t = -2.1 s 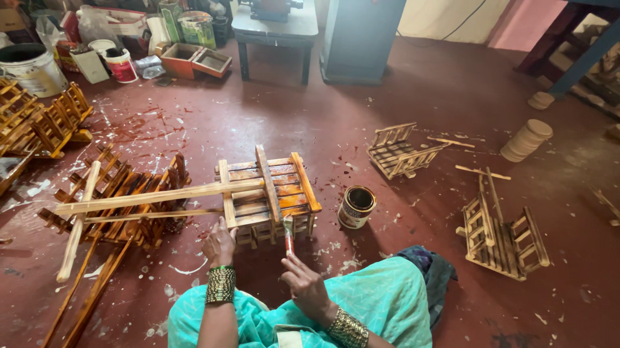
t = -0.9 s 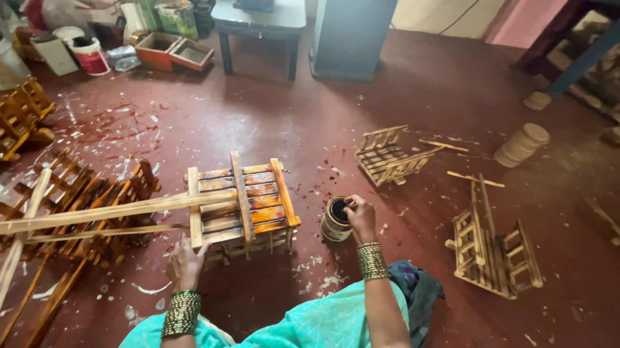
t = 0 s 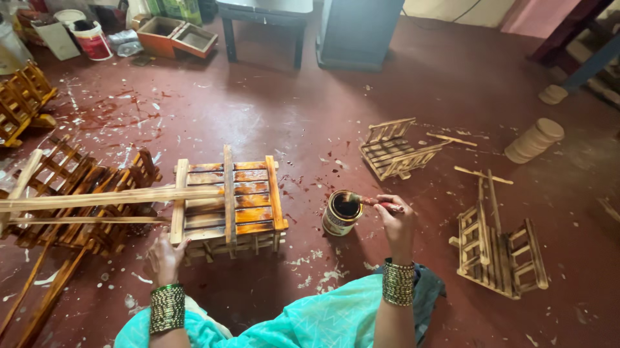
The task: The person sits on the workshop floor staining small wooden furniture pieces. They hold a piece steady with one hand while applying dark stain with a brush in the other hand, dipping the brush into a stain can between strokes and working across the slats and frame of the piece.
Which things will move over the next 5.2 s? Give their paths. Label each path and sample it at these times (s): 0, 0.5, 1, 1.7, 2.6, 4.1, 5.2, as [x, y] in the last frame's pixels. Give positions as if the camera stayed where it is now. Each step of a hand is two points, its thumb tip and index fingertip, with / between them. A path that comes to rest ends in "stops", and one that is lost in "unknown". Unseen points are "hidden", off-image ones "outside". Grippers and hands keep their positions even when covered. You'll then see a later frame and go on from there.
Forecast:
red-handled paintbrush: [371, 201] [368, 207] [382, 207] [388, 200] [298, 188] [308, 188] [331, 198]
left hand: [192, 235]/[167, 230] [190, 236]/[168, 235] [188, 234]/[163, 224] [186, 236]/[154, 221] [189, 240]/[162, 228] [193, 233]/[160, 219] [191, 230]/[161, 218]
right hand: [376, 205]/[379, 198] [371, 208]/[373, 201] [399, 207]/[402, 201] [407, 206]/[410, 205] [300, 198]/[300, 188] [327, 185]/[323, 182] [352, 199]/[352, 196]

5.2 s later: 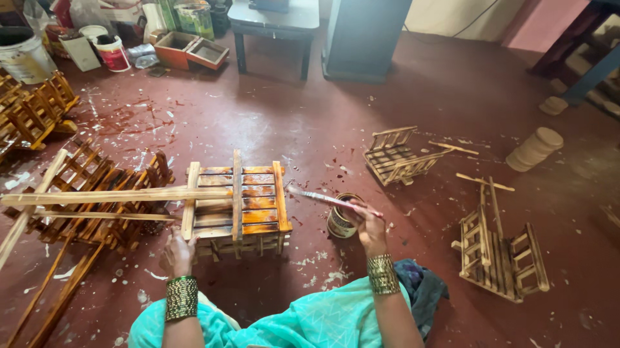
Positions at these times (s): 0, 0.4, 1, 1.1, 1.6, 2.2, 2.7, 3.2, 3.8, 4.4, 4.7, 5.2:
red-handled paintbrush: [335, 201] [311, 181] [311, 195] [310, 198] [320, 225] [332, 229] [331, 199] [304, 195] [302, 196] [307, 200] [315, 194] [310, 199]
right hand: [355, 203]/[356, 199] [315, 194]/[314, 183] [321, 205]/[320, 199] [324, 210]/[322, 205] [337, 241]/[334, 237] [348, 247]/[342, 244] [338, 203]/[341, 193] [308, 195]/[312, 186] [301, 201]/[300, 193] [321, 203]/[325, 198] [331, 197]/[332, 191] [319, 201]/[321, 195]

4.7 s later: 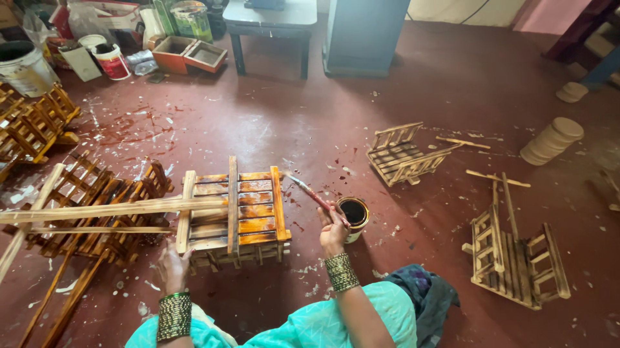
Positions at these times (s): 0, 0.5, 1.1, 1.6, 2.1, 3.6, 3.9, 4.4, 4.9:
red-handled paintbrush: [317, 198] [311, 203] [303, 204] [295, 206] [303, 206] [299, 204] [301, 205] [311, 194] [305, 192]
right hand: [333, 200]/[334, 194] [321, 205]/[323, 198] [304, 207]/[305, 199] [295, 212]/[292, 204] [303, 209]/[300, 199] [299, 207]/[299, 198] [300, 208]/[299, 199] [316, 199]/[319, 191] [312, 202]/[313, 190]

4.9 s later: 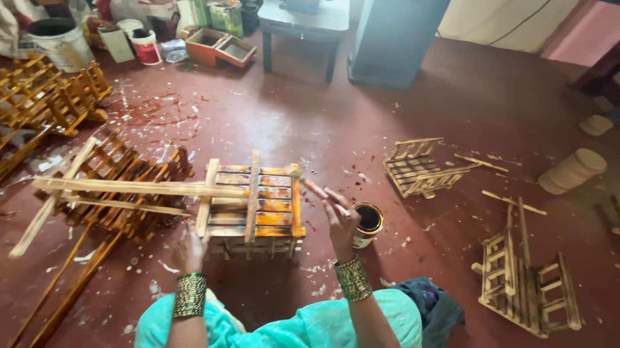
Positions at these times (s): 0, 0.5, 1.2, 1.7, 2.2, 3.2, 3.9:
red-handled paintbrush: [321, 192] [286, 207] [345, 252] [320, 267] stops
left hand: [213, 231]/[188, 216] [221, 227]/[194, 213] [221, 224]/[194, 207] [219, 224]/[193, 209] [222, 225]/[204, 210] [229, 220]/[206, 208] [228, 221]/[204, 205]
right hand: [327, 203]/[329, 191] [289, 214]/[291, 204] [351, 268]/[353, 256] [324, 278]/[323, 267] [327, 280]/[327, 267] [324, 273]/[323, 261] [325, 278]/[323, 266]

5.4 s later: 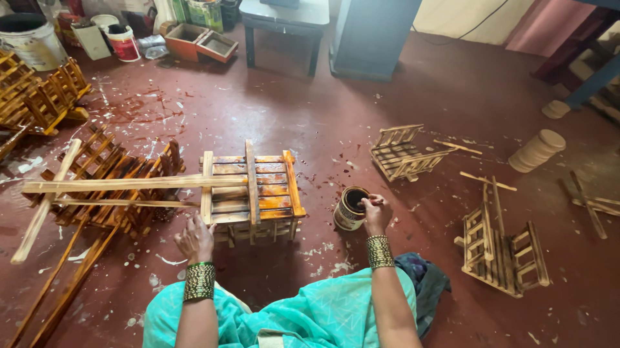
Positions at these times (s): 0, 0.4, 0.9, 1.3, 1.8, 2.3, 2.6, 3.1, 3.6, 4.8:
red-handled paintbrush: [365, 202] [368, 203] [380, 200] [386, 201] [391, 203] [392, 205] [396, 206] [401, 205] [407, 208] [344, 213]
right hand: [361, 191]/[367, 188] [359, 197]/[368, 193] [384, 192]/[388, 191] [391, 194]/[394, 195] [399, 193]/[399, 194] [404, 197]/[403, 197] [409, 197]/[410, 200] [408, 197]/[412, 201] [417, 201]/[423, 206] [361, 206]/[360, 207]

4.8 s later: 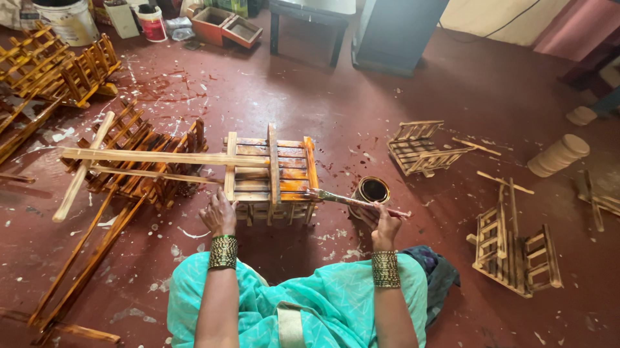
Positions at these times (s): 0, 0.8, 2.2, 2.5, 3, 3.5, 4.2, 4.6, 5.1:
red-handled paintbrush: [358, 203] [371, 219] [358, 219] [353, 220] [355, 218] [358, 213] [341, 200] [351, 201] [299, 153]
partly stained miniature wooden cart with long pole: [272, 172] [271, 171] [272, 172] [273, 171] [272, 171] [275, 167] [273, 158] stops
left hand: [240, 198]/[218, 179] [238, 196]/[216, 179] [239, 195]/[217, 179] [240, 195]/[217, 179] [239, 195]/[217, 179] [247, 191]/[226, 183] [254, 188]/[232, 179] [255, 189]/[230, 174] [258, 189]/[231, 172]
right hand: [376, 197]/[374, 197] [390, 209]/[386, 211] [375, 207]/[369, 208] [367, 208]/[364, 210] [372, 208]/[369, 210] [377, 208]/[374, 207] [358, 202]/[355, 198] [367, 206]/[366, 203] [304, 161]/[306, 152]

